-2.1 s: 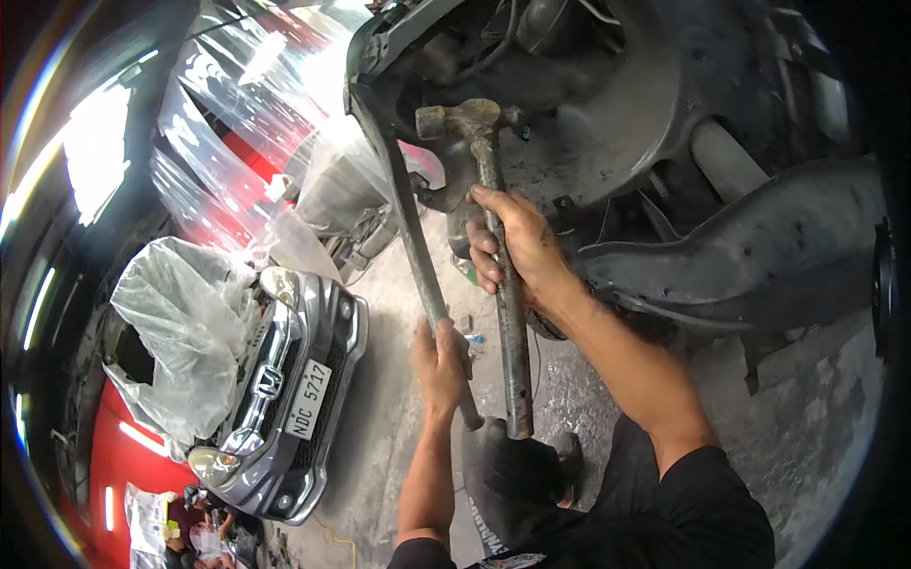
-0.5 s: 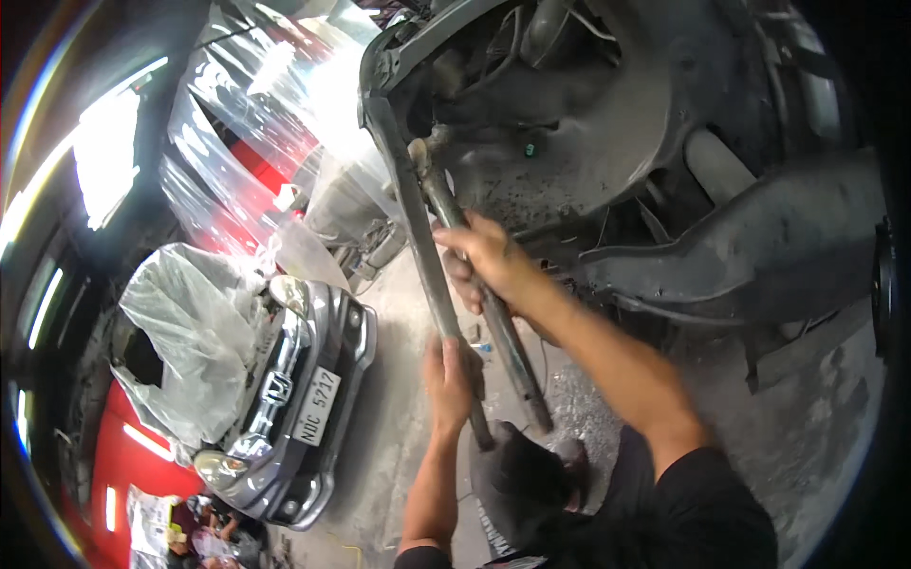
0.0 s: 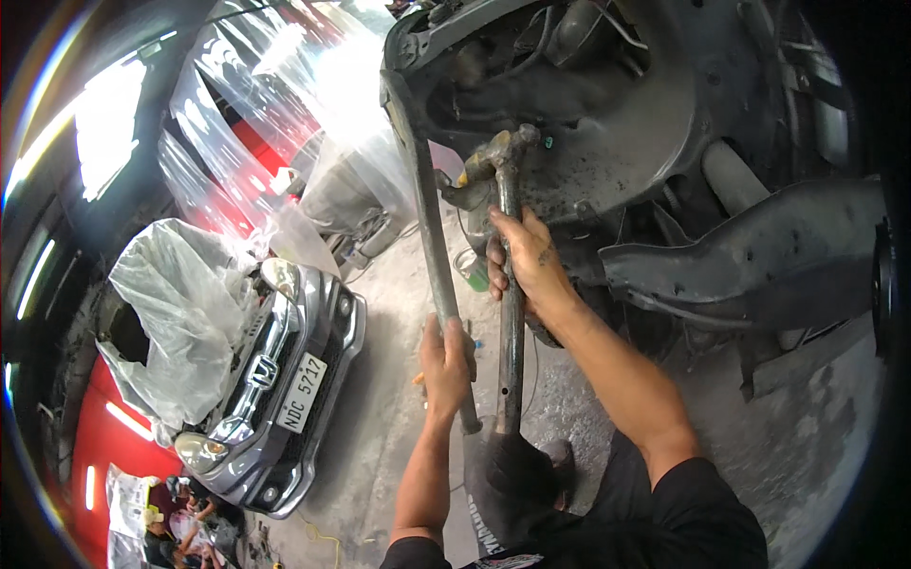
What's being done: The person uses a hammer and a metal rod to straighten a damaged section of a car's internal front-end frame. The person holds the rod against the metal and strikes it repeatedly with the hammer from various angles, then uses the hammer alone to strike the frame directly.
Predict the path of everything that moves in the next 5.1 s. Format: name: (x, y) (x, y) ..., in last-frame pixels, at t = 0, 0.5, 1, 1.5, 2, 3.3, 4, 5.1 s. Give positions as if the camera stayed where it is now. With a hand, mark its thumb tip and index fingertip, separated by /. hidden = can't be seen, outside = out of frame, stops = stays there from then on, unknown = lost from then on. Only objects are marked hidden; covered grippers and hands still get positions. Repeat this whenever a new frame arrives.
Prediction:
ball-peen hammer: (510, 249) (514, 249) (500, 220) (541, 239) (543, 236) (548, 240) (562, 326) (578, 387)
long metal pry bar: (434, 249) (443, 248) (444, 255) (452, 250) (447, 245) (473, 236) (470, 247) (472, 235)
left hand: (455, 317)/(458, 327) (459, 311)/(462, 318) (456, 320)/(462, 327) (472, 314)/(474, 325) (470, 303)/(471, 309) (489, 294)/(494, 302) (501, 293)/(490, 291) (518, 337)/(517, 345)
right hand: (494, 207)/(495, 213) (499, 207)/(491, 211) (466, 194)/(468, 195) (521, 223)/(519, 218) (522, 215)/(520, 213) (530, 211)/(526, 206) (544, 361)/(558, 333) (569, 394)/(572, 376)

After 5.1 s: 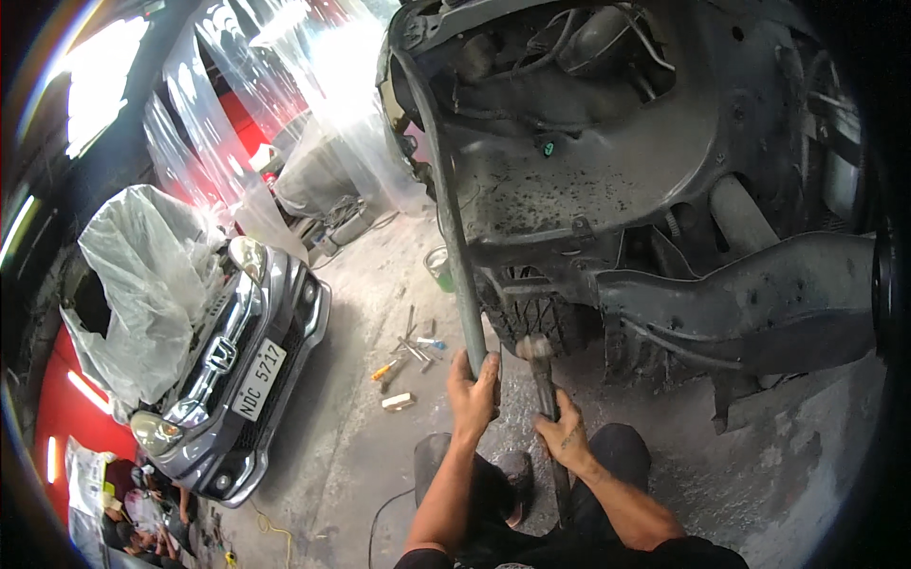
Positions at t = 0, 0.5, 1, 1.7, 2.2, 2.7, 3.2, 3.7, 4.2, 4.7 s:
ball-peen hammer: (548, 403) (559, 422) (558, 401) (551, 388) (538, 391) (533, 381) (541, 392) (515, 378) (490, 400) (510, 392)
long metal pry bar: (453, 235) (446, 233) (449, 243) (447, 241) (440, 257) (435, 255) (447, 240) (439, 237) (437, 246) (426, 257)
left hand: (491, 347)/(489, 355) (479, 351)/(479, 358) (477, 351)/(478, 359) (475, 350)/(482, 365) (467, 355)/(473, 367) (459, 362)/(464, 374) (465, 359)/(468, 371) (459, 358)/(460, 366) (451, 374)/(453, 379) (443, 366)/(446, 379)
right hand: (539, 409)/(543, 390) (543, 430)/(550, 416) (552, 396)/(539, 398) (549, 370)/(532, 380) (535, 372)/(524, 386) (521, 376)/(516, 390) (538, 382)/(529, 397) (519, 370)/(507, 391) (483, 405)/(488, 420) (495, 397)/(491, 389)

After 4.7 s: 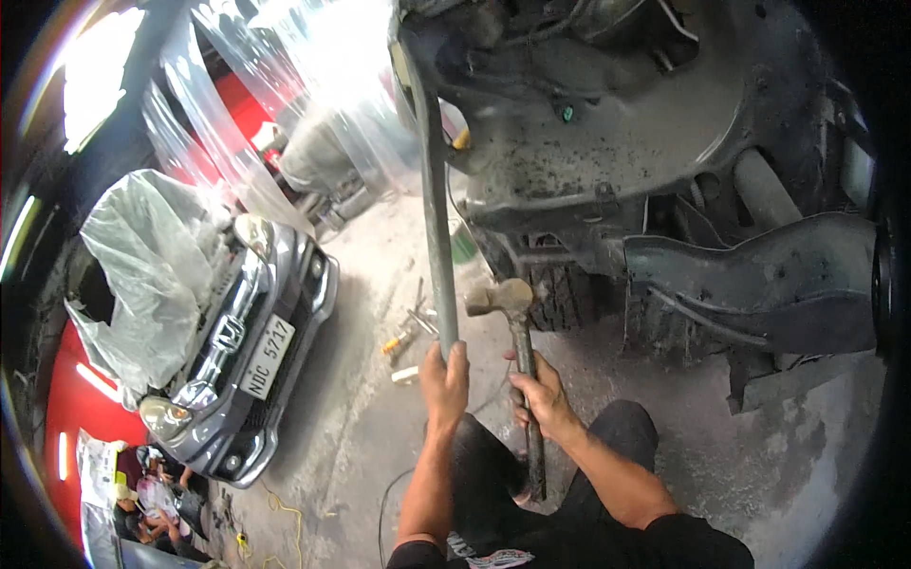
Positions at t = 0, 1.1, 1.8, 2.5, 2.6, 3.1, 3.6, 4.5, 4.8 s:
ball-peen hammer: (524, 364) (514, 349) (519, 353) (483, 347) (472, 347) (461, 346) (497, 355) (481, 346) (529, 376)
long metal pry bar: (437, 225) (424, 203) (419, 200) (404, 202) (400, 203) (376, 205) (398, 203) (391, 212) (434, 235)
left hand: (454, 337)/(457, 351) (434, 334)/(438, 354) (435, 323)/(441, 337) (418, 323)/(417, 339) (415, 325)/(415, 339) (393, 333)/(394, 350) (404, 330)/(403, 335) (410, 339)/(410, 342) (454, 351)/(454, 347)
right hand: (509, 370)/(504, 362) (494, 364)/(497, 354) (505, 359)/(506, 350) (471, 352)/(465, 343) (469, 351)/(463, 341) (450, 367)/(452, 358) (483, 362)/(483, 352) (470, 369)/(469, 357) (514, 399)/(514, 388)

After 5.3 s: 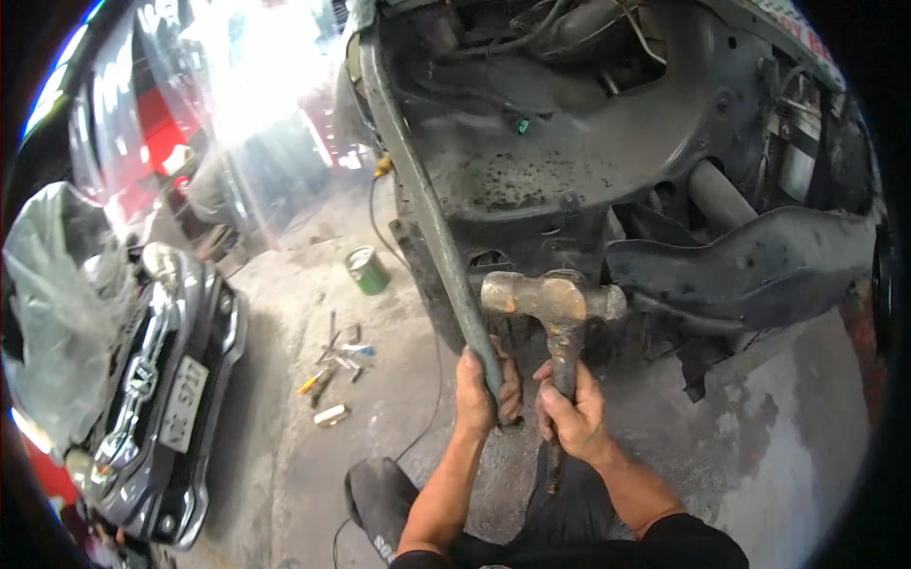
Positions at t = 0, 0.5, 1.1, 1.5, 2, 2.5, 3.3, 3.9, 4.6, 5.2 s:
ball-peen hammer: (564, 349) (583, 357) (546, 472) (496, 426) (339, 161) (346, 276) (324, 295) (445, 304) (327, 264) (346, 290)
long metal pry bar: (434, 228) (508, 198) (531, 225) (535, 215) (536, 194) (550, 194) (578, 193) (610, 189) (575, 183) (587, 185)
left hand: (461, 349)/(500, 351) (473, 324)/(523, 343) (488, 351)/(510, 374) (498, 363)/(522, 383) (507, 363)/(533, 378) (522, 367)/(543, 390) (536, 379)/(560, 408) (558, 390)/(575, 419) (541, 373)/(559, 408) (547, 377)/(570, 406)
right hand: (543, 386)/(540, 375) (540, 377)/(562, 367) (511, 466)/(558, 474) (485, 435)/(521, 418) (360, 214)/(329, 114) (384, 340)/(364, 275) (409, 296)/(362, 197) (458, 386)/(465, 315) (417, 298)/(399, 195) (413, 339)/(409, 287)

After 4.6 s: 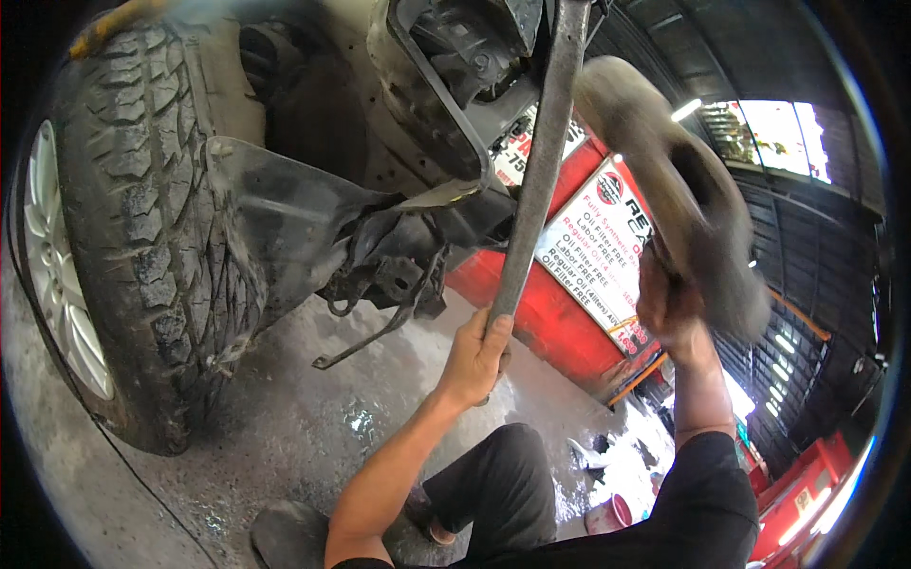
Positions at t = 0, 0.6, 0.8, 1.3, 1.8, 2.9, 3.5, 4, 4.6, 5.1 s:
ball-peen hammer: (680, 220) (670, 234) (651, 179) (648, 229) (632, 232) (660, 242) (646, 224) (654, 226) (656, 193) (661, 201)
long metal pry bar: (542, 171) (537, 172) (553, 196) (548, 197) (540, 178) stops
left hand: (505, 310)/(509, 331) (501, 314)/(507, 326) (504, 317)/(509, 326) (514, 335)/(516, 341) (512, 309)/(515, 323) (515, 310)/(520, 330) (518, 309)/(520, 333) (519, 316)/(520, 341) (514, 323)/(515, 339) (511, 326)/(513, 345)
right hand: (640, 237)/(648, 187) (631, 264)/(634, 233) (638, 218)/(660, 165) (631, 277)/(654, 215) (625, 285)/(642, 217) (638, 275)/(653, 226) (637, 245)/(649, 197) (636, 256)/(657, 197) (645, 245)/(668, 191) (646, 255)/(666, 205)

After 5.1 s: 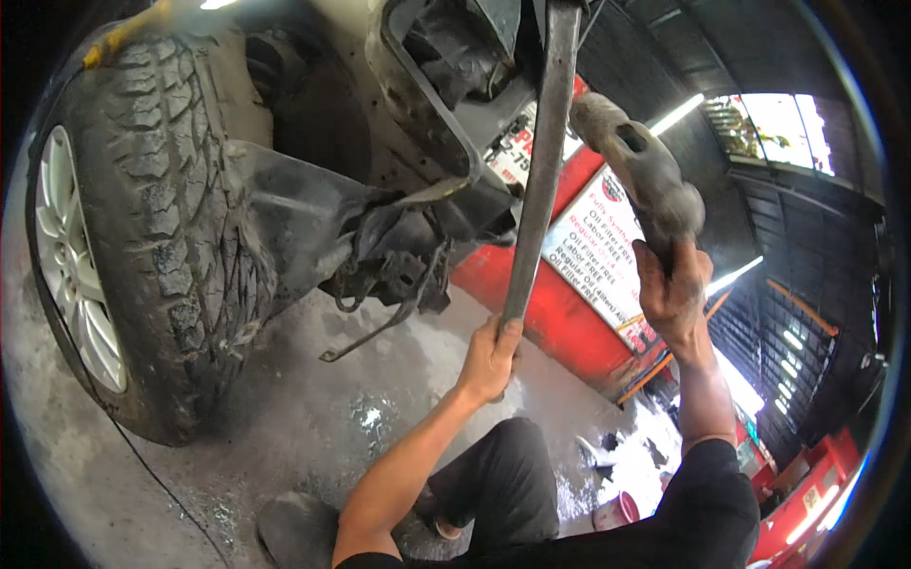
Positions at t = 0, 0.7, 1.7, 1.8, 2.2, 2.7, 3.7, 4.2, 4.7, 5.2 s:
ball-peen hammer: (652, 192) (655, 243) (454, 376) (423, 386) (375, 406) (351, 448) (315, 476) (324, 468) (324, 474) (330, 484)
long metal pry bar: (542, 178) (570, 215) (382, 342) (377, 337) (327, 364) (306, 448) (271, 469) (280, 458) (283, 472) (285, 496)
left hand: (511, 317)/(513, 336) (526, 340)/(528, 352) (372, 458)/(359, 462) (366, 458)/(352, 462) (307, 461)/(288, 454) outside outside outside outside (313, 455)/(246, 462)
right hand: (639, 245)/(657, 195) (646, 282)/(667, 225) (457, 395)/(431, 375) (421, 408)/(399, 383) (384, 430)/(358, 407) (367, 469)/(336, 451) (321, 488)/(293, 472) (324, 479)/(300, 465) (331, 488)/(305, 475) (346, 503)/(312, 484)

